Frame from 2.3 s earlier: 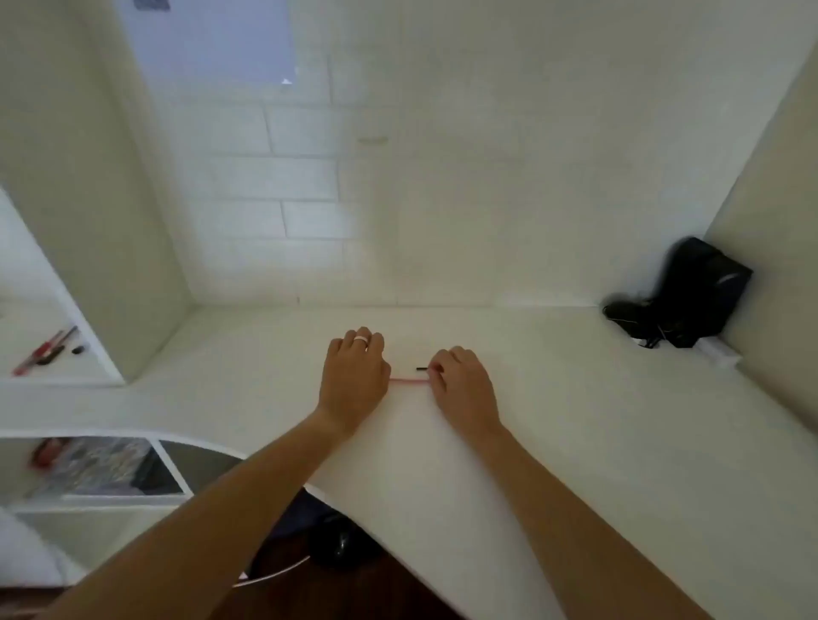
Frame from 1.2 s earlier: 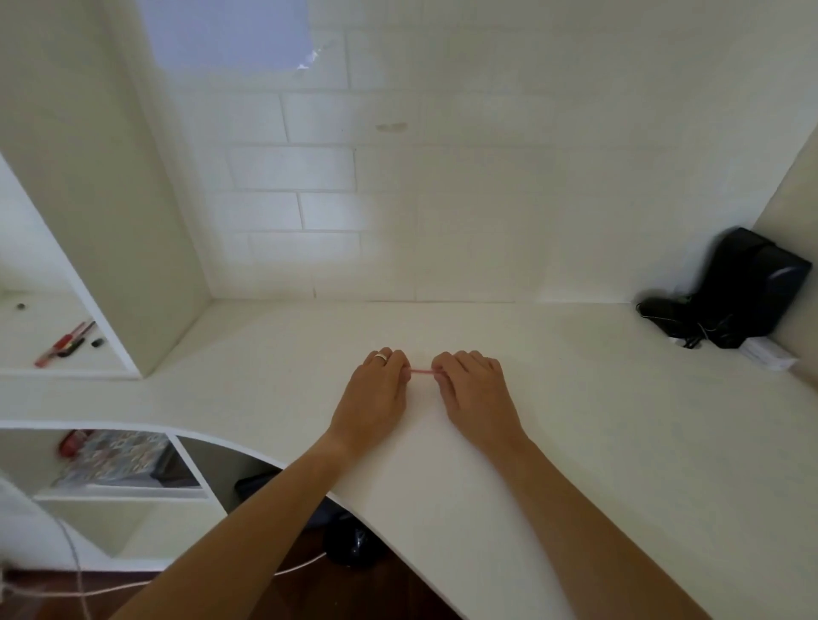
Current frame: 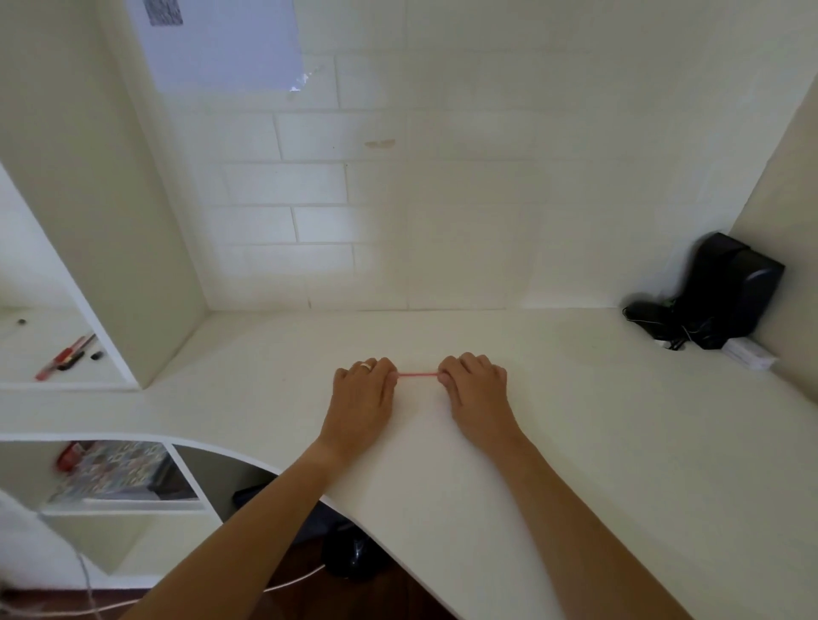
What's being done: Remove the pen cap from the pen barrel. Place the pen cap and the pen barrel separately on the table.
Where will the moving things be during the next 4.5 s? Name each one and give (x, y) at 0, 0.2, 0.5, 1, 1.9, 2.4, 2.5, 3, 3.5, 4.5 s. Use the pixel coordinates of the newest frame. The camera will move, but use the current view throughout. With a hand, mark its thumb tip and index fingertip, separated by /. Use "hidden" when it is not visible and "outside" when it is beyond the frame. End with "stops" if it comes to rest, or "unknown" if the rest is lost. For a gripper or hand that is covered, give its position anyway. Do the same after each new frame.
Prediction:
small blue pen end cap: hidden (489, 388) (498, 397) (506, 397) (505, 397) (489, 390) (485, 389) (463, 384) (442, 380) (444, 381)
clear pen cap: hidden hidden hidden (356, 348) (374, 343) hidden hidden hidden hidden hidden
left hand: (390, 372)/(391, 385) (397, 382)/(399, 394) (399, 384)/(401, 396) (356, 353)/(360, 347) (363, 346)/(377, 341) (406, 388)/(426, 377) (383, 392)/(412, 378) (388, 389)/(400, 385) stops
right hand: (448, 372)/(444, 378) (423, 383)/(423, 385) (418, 382)/(428, 391) (429, 377)/(443, 388) (430, 377)/(442, 389) (430, 389)/(429, 389) (429, 387)/(428, 386) (440, 376)/(434, 376) (448, 367)/(451, 394) (452, 368)/(455, 398)

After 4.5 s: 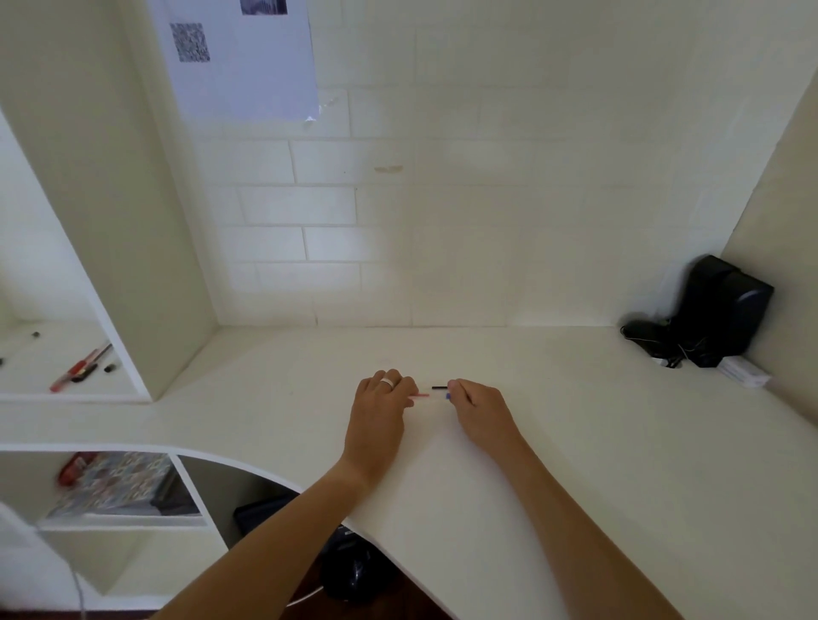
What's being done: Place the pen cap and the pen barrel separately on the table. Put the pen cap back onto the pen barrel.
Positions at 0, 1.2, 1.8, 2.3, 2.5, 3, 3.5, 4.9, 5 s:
red ink refill: (418, 395) (418, 391) (418, 391) (414, 397) (413, 398) (415, 399) (418, 390) (482, 359) (481, 355)
small blue pen end cap: (449, 395) (444, 390) (445, 390) (453, 360) (447, 361) (435, 362) (422, 363) stops
left hand: (399, 406)/(410, 401) (399, 400)/(411, 397) (399, 400)/(411, 397) (392, 402)/(408, 398) (398, 400)/(409, 400) (402, 401)/(410, 402) (398, 397)/(411, 395) (374, 414)/(395, 401) (375, 413)/(396, 402)
right hand: (456, 383)/(459, 412) (453, 384)/(450, 397) (451, 387)/(450, 395) (455, 365)/(449, 359) (438, 351)/(430, 348) (433, 361)/(423, 360) (460, 383)/(450, 386) (514, 378)/(506, 376) (508, 372)/(501, 372)

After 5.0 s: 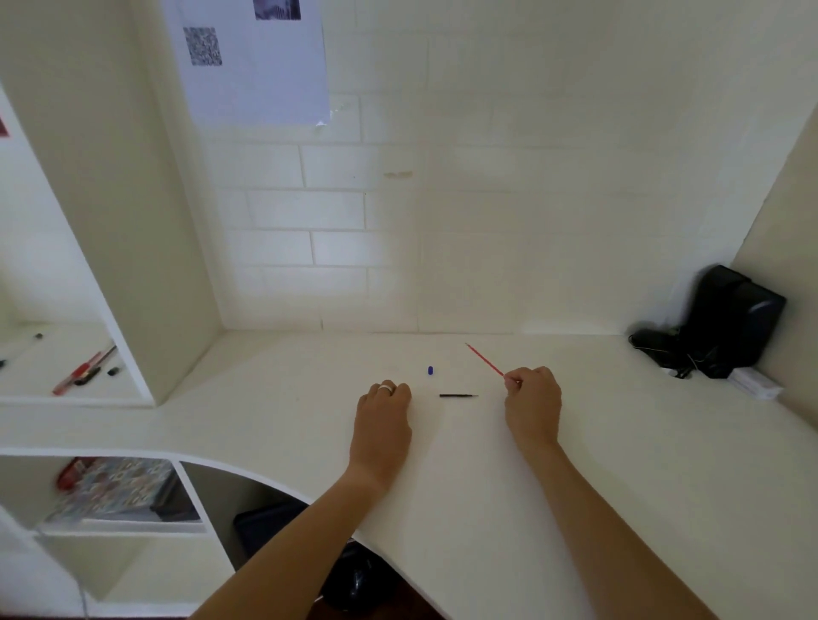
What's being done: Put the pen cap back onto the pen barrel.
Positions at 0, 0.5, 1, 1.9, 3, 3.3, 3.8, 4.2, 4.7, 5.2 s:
red ink refill: (489, 363) (466, 359) stops
black ink refill: (459, 395) (459, 395) (459, 395) (472, 379) (431, 391) hidden hidden hidden hidden hidden
left hand: (382, 421)/(404, 410) (382, 422)/(405, 409) (381, 419)/(404, 405) (387, 411)/(408, 399) (396, 411)/(419, 401) (396, 413)/(418, 399) (402, 408)/(419, 394) (392, 414)/(414, 398) (383, 418)/(402, 405) (384, 416)/(405, 401)
right hand: (517, 381)/(510, 380) (491, 375)/(486, 376) (456, 381)/(452, 385) (470, 380)/(469, 383) (464, 378)/(462, 384) (462, 384)/(461, 389) (457, 391)/(458, 397) (452, 393)/(450, 398) (443, 369)/(431, 362) (451, 376)/(444, 373)

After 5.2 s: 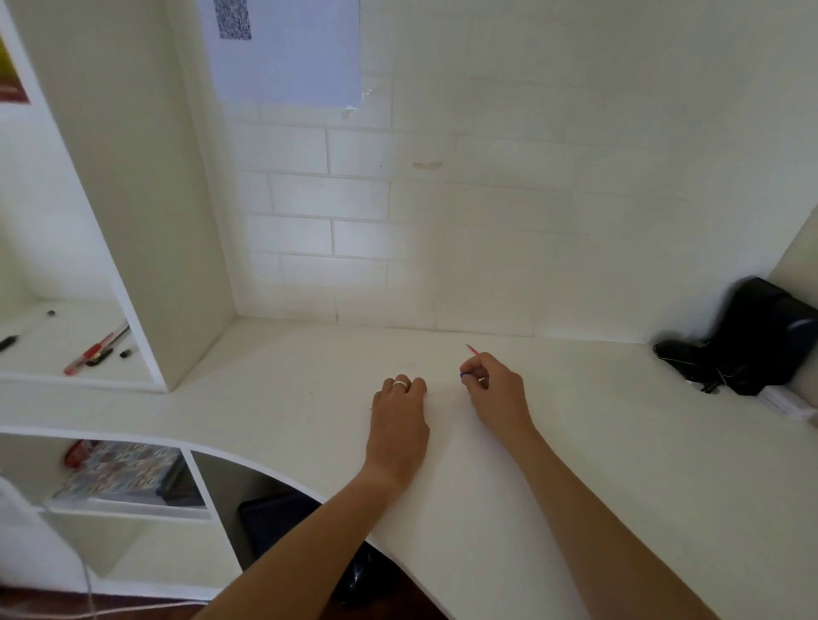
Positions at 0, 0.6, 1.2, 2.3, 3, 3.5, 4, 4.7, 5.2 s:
small blue pen end cap: (464, 375) (465, 396) (466, 396) (465, 397) (466, 398) (474, 391) (473, 397) (483, 390) hidden
left hand: (401, 416)/(422, 401) (408, 414)/(432, 401) (409, 414)/(432, 402) (413, 410)/(435, 396) (416, 407)/(435, 403) (416, 404)/(432, 397) (401, 413)/(427, 402) (399, 406)/(425, 393) (411, 386)/(417, 364)
right hand: (471, 378)/(464, 375) (473, 401)/(465, 396) (472, 401)/(466, 397) (474, 391)/(473, 405) (473, 388)/(470, 410) (487, 384)/(482, 403) (484, 390)/(481, 409) (495, 387)/(489, 403) (472, 395)/(464, 392)

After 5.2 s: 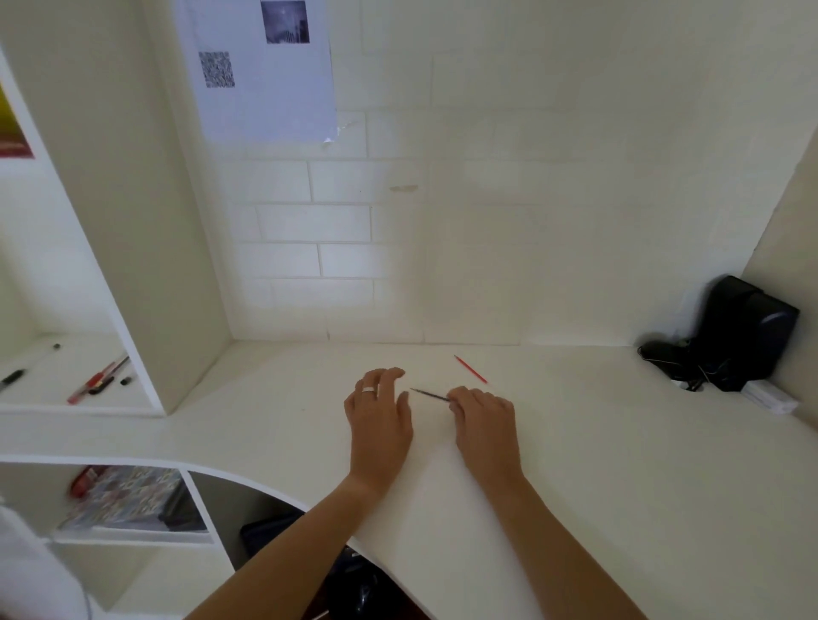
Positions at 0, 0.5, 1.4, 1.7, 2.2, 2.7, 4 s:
clear pen barrel: (441, 398) (453, 394) (439, 402) (435, 403) (436, 403) (435, 408) (436, 415)
black ink refill: (433, 395) (447, 392) (433, 401) (431, 403) (432, 404) (433, 408) (433, 415)
clear pen cap: hidden hidden (401, 400) (404, 401) (407, 402) (408, 409) (413, 416)
left hand: (397, 398)/(401, 376) (393, 388)/(398, 369) (395, 409)/(409, 400) (401, 409)/(416, 401) (405, 407)/(418, 403) (409, 412)/(420, 408) (409, 415)/(423, 414)

